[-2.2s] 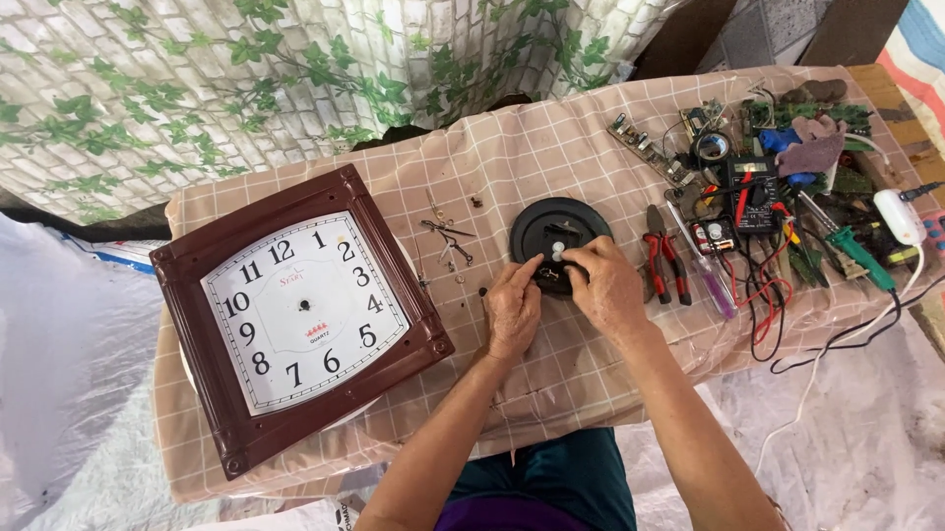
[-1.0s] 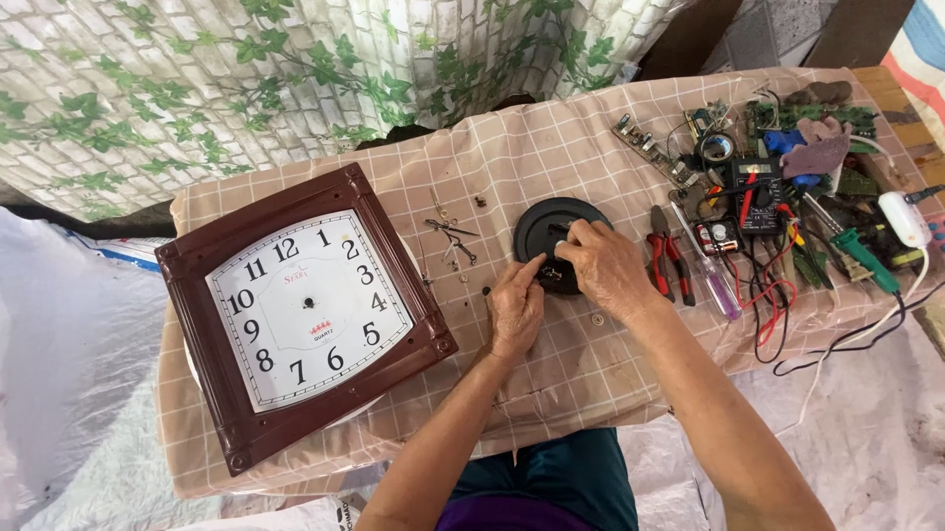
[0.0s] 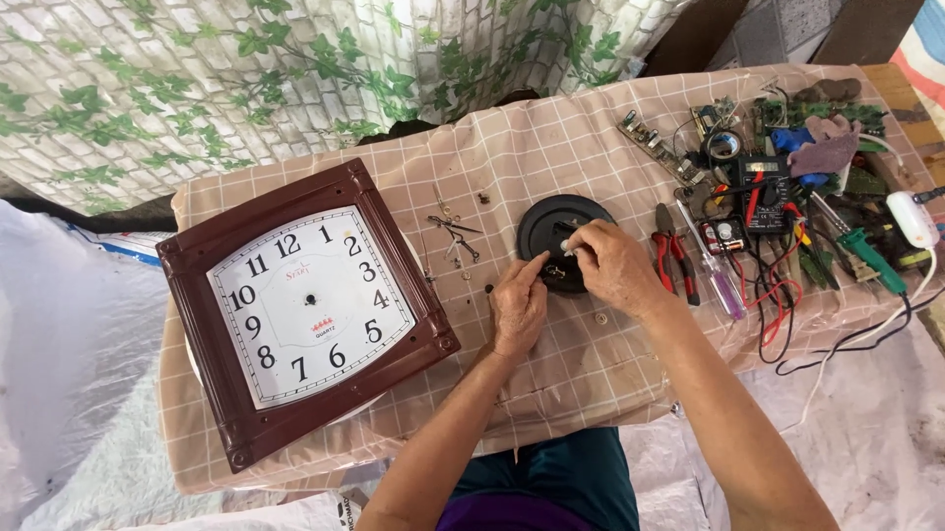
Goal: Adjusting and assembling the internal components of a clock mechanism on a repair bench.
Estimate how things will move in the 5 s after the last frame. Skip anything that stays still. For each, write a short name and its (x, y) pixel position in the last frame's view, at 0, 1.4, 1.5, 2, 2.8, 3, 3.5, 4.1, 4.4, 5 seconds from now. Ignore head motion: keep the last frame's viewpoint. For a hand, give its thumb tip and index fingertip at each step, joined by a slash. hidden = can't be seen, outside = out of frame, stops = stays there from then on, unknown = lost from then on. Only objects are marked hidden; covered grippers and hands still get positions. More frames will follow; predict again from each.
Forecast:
right hand: (579, 251)/(573, 249) (588, 238)/(587, 240) (588, 232)/(586, 236) (578, 231)/(578, 241) (575, 240)/(569, 238) (577, 241)/(567, 237) (581, 245)/(572, 240) (581, 241)/(573, 237) (575, 240)/(573, 237) (569, 237)/(572, 235)

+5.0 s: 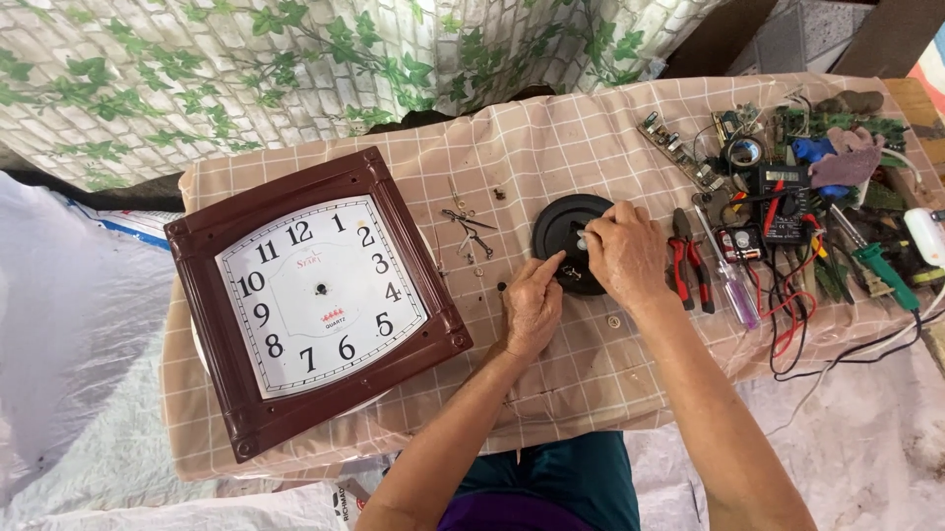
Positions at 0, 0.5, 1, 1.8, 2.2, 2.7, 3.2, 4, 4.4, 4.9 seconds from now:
small black circuit module with copper coil: (573, 273) (573, 273) (573, 273) (573, 273) (573, 273) (573, 273) (573, 273) (567, 274) (568, 264) (551, 254)
small translucent plastic gear: (614, 322) (614, 322) (614, 322) (614, 322) (614, 322) (614, 322) (614, 322) (641, 325) (645, 325) (611, 279)
left hand: (553, 277)/(562, 251) (553, 278)/(562, 251) (552, 277)/(561, 251) (553, 277)/(561, 251) (554, 277)/(562, 250) (555, 276)/(561, 249) (551, 279)/(562, 254) (550, 277)/(565, 258) (552, 276)/(561, 250) (541, 267)/(540, 242)
right hand: (588, 237)/(590, 236) (585, 233)/(592, 234) (596, 232)/(594, 225) (600, 240)/(596, 235) (598, 241)/(591, 233) (597, 247)/(592, 235) (635, 321)/(633, 310) (641, 326)/(643, 313) (645, 331)/(656, 311) (612, 289)/(610, 275)

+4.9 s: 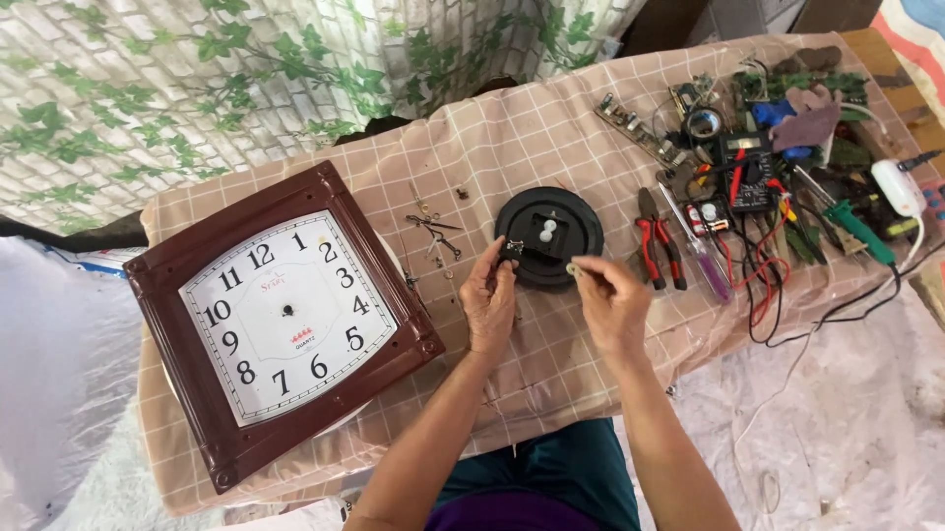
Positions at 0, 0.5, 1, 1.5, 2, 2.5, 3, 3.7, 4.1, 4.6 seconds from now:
small translucent plastic gear: (573, 268) (544, 238) (543, 237) (542, 238) (540, 242) (542, 249) (545, 248) (563, 258) (573, 262) (573, 262)
right hand: (576, 278)/(572, 264) (553, 242)/(545, 233) (552, 244)/(544, 235) (550, 247)/(544, 236) (549, 247)/(543, 237) (558, 243)/(551, 230) (549, 249)/(550, 244) (573, 265)/(574, 263) (558, 228)/(557, 223) (553, 224)/(564, 231)

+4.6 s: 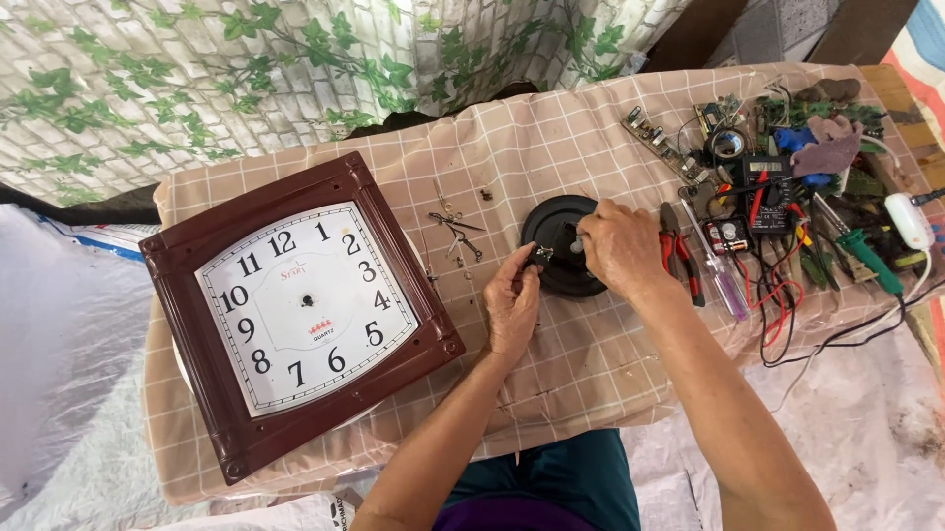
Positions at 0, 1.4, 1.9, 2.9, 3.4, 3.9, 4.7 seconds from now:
small black circuit module with copper coil: (542, 254) (579, 310) (590, 259) (602, 243) (599, 240) (606, 235) (598, 239)
left hand: (530, 268)/(533, 244) (570, 313)/(580, 308) (582, 268)/(593, 255) (587, 244)/(593, 231) (586, 237)/(590, 226) (594, 233)/(598, 227) (595, 250)/(592, 252)
right hand: (577, 232)/(587, 239) (631, 309)/(626, 302) (625, 318)/(625, 313) stops

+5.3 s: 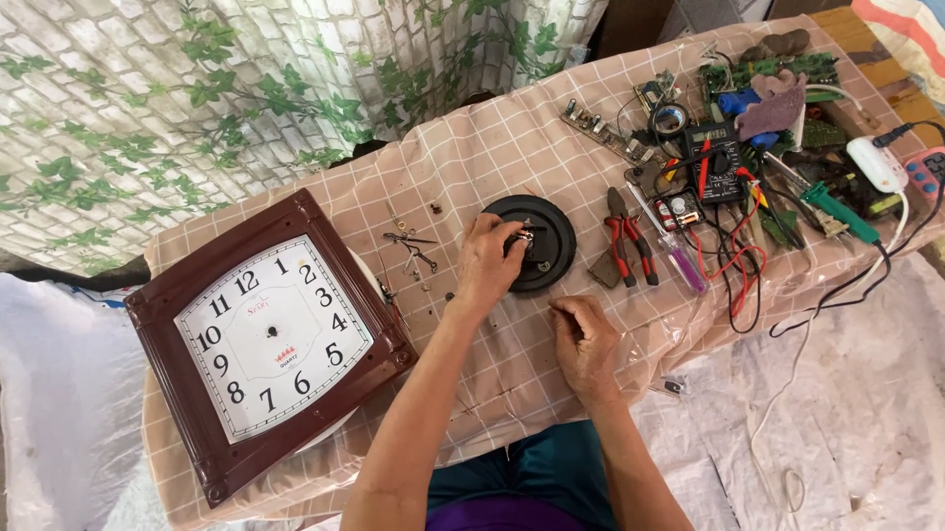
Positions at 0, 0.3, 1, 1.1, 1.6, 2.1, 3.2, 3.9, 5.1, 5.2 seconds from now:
left hand: (521, 239)/(518, 224) (525, 238)/(518, 219) (521, 253)/(515, 218) (526, 253)/(518, 216) (526, 242)/(516, 226) (510, 234)/(513, 225) (512, 231)/(518, 227) (519, 252)/(503, 259) (509, 274)/(501, 205) (512, 271)/(499, 202)
right hand: (553, 309)/(551, 304) (554, 309)/(551, 302) (556, 269)/(552, 246) (554, 270)/(551, 247) (549, 276)/(547, 253) (551, 276)/(547, 252) (553, 277)/(547, 249) (550, 277)/(542, 252) (543, 272)/(546, 262) (538, 260)/(540, 243)

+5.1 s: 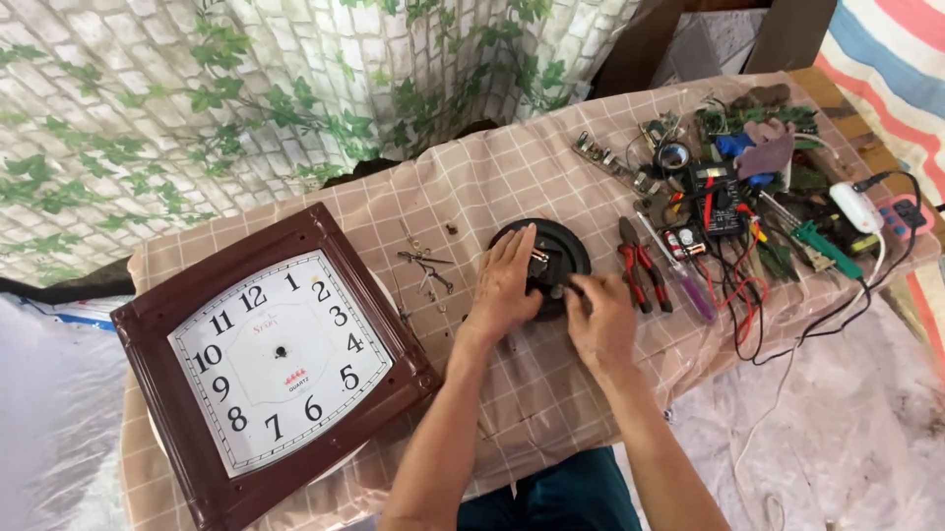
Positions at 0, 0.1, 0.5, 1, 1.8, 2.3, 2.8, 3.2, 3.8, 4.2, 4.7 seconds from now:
left hand: (535, 293)/(532, 224) (538, 290)/(531, 221) (535, 287)/(533, 218) (536, 285)/(530, 217) (536, 284)/(530, 216) (536, 278)/(527, 215) (532, 270)/(524, 213) (522, 285)/(534, 228) (528, 276)/(540, 242) (545, 283)/(544, 247) (546, 283)/(546, 246)
right hand: (568, 293)/(572, 282) (564, 280)/(568, 263) (547, 275)/(546, 246) (546, 276)/(549, 247) (541, 264)/(553, 252) (542, 265)/(554, 250) (543, 261)/(552, 247) (544, 263)/(551, 250) (544, 262)/(552, 246) (553, 281)/(563, 272) (549, 280)/(563, 269)

